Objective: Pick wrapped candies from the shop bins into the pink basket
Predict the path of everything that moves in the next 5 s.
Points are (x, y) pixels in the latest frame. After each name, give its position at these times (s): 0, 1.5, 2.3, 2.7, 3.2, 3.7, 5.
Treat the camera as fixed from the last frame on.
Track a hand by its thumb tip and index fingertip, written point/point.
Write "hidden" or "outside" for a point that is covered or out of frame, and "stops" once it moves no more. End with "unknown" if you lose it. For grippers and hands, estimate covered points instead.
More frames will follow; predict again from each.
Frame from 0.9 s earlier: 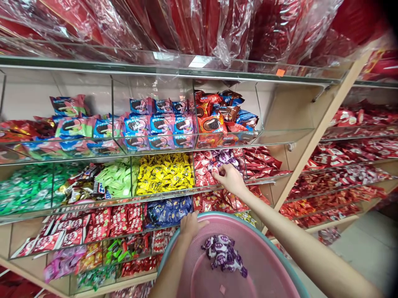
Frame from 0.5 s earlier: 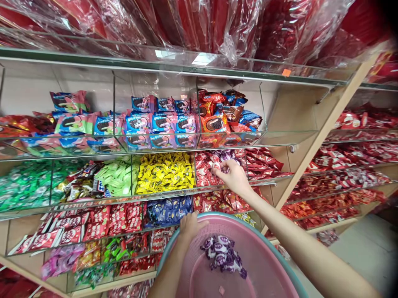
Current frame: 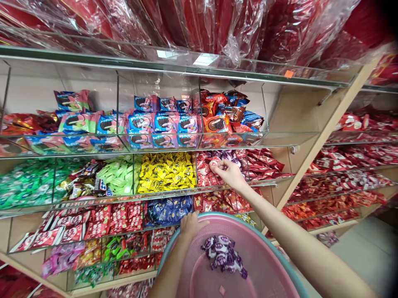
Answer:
pink basket nested in a teal basket: (231, 263) (232, 264) (232, 265) (234, 270) (234, 271) (235, 273) (230, 269)
purple and white wrapped candy: hidden (223, 173) (226, 171) (233, 171) (233, 178) (235, 179) (201, 254)
right hand: (212, 167)/(217, 170) (219, 176)/(221, 171) (222, 173)/(226, 171) (229, 172)/(230, 173) (230, 177)/(235, 182) (233, 179)/(238, 184) (208, 220)/(209, 218)

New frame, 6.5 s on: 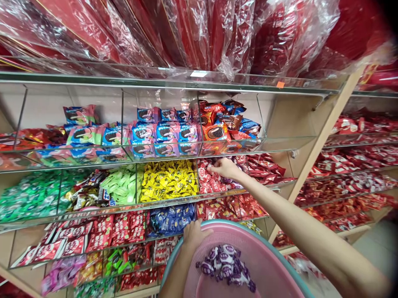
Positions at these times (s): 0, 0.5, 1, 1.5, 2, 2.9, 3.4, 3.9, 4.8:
pink basket nested in a teal basket: (235, 268) (235, 269) (236, 269) (235, 269) (235, 269) (233, 267) (236, 282) (231, 257) (225, 246)
purple and white wrapped candy: hidden hidden hidden hidden (229, 171) (231, 165) (222, 225) hidden hidden
right hand: (209, 169)/(216, 172) (225, 164)/(225, 165) (223, 175)/(223, 169) (222, 174)/(222, 170) (224, 172)/(224, 168) (231, 164)/(231, 165) (225, 223)/(223, 224) (212, 258)/(210, 250) (208, 262)/(202, 251)

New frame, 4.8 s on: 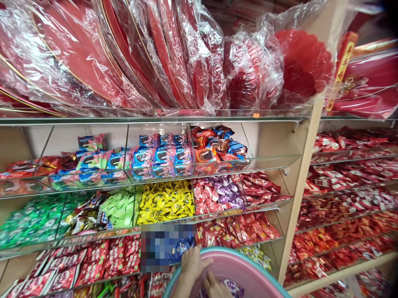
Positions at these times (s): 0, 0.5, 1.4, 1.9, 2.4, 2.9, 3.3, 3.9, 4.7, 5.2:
pink basket nested in a teal basket: (227, 278) (225, 281) (226, 276) (227, 277) (231, 293) outside (230, 290) (231, 291) (228, 278) (228, 278)
purple and white wrapped candy: hidden hidden hidden (220, 186) (226, 211) (221, 280) hidden hidden hidden hidden
right hand: outside/(203, 286) (216, 276)/(213, 269) (217, 187)/(218, 182) (217, 185)/(219, 183) (226, 219)/(226, 210) (224, 286)/(221, 278) (224, 293)/(217, 282) (222, 258)/(219, 256) (221, 193)/(223, 190) (220, 193)/(222, 189)

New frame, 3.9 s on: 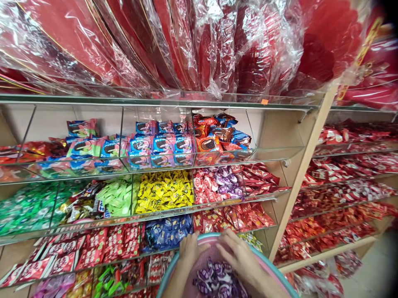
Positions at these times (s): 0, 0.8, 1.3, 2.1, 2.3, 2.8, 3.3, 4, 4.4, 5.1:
pink basket nested in a teal basket: (226, 272) (224, 261) (224, 261) (221, 263) (221, 262) (224, 267) (230, 285) (224, 271) (224, 271) (218, 261)
purple and white wrapped candy: hidden hidden (222, 181) (224, 232) (222, 254) (226, 269) hidden hidden hidden hidden
right hand: (220, 245)/(216, 243) (221, 183)/(222, 180) (220, 183)/(221, 180) (224, 235)/(221, 229) (223, 256)/(221, 252) (230, 274)/(225, 264) (233, 269)/(232, 265) (242, 276)/(235, 262) (243, 280)/(234, 266) unknown

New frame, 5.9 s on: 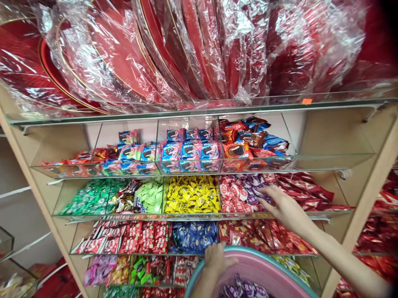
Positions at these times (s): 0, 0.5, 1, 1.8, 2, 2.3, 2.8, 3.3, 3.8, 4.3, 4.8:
pink basket nested in a teal basket: (249, 278) (252, 277) (252, 277) (257, 288) outside outside outside outside outside outside outside
purple and white wrapped candy: hidden hidden hidden (258, 181) (264, 190) (260, 229) (261, 278) hidden hidden hidden hidden
right hand: (260, 197)/(257, 192) (254, 182)/(259, 179) (253, 180)/(258, 182) (258, 183)/(264, 183) (263, 191)/(268, 192) (264, 231)/(264, 228) (265, 278)/(265, 278) (258, 278)/(258, 276) (254, 197)/(250, 192) (253, 203)/(250, 196) (255, 198)/(254, 192)

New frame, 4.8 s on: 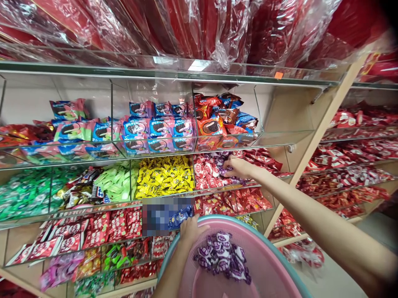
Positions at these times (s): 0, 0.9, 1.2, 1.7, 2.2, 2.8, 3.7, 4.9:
pink basket nested in a teal basket: (233, 265) (235, 279) (235, 281) (233, 281) (233, 269) (232, 262) (232, 261) (235, 281)
purple and white wrapped candy: (227, 166) (231, 203) (234, 231) hidden hidden hidden hidden hidden
right hand: (225, 175)/(224, 169) (233, 209)/(229, 199) (234, 233)/(236, 230) (238, 248)/(234, 242) (225, 186)/(223, 182) (206, 159)/(204, 155) (205, 158)/(204, 152) (224, 237)/(223, 231)

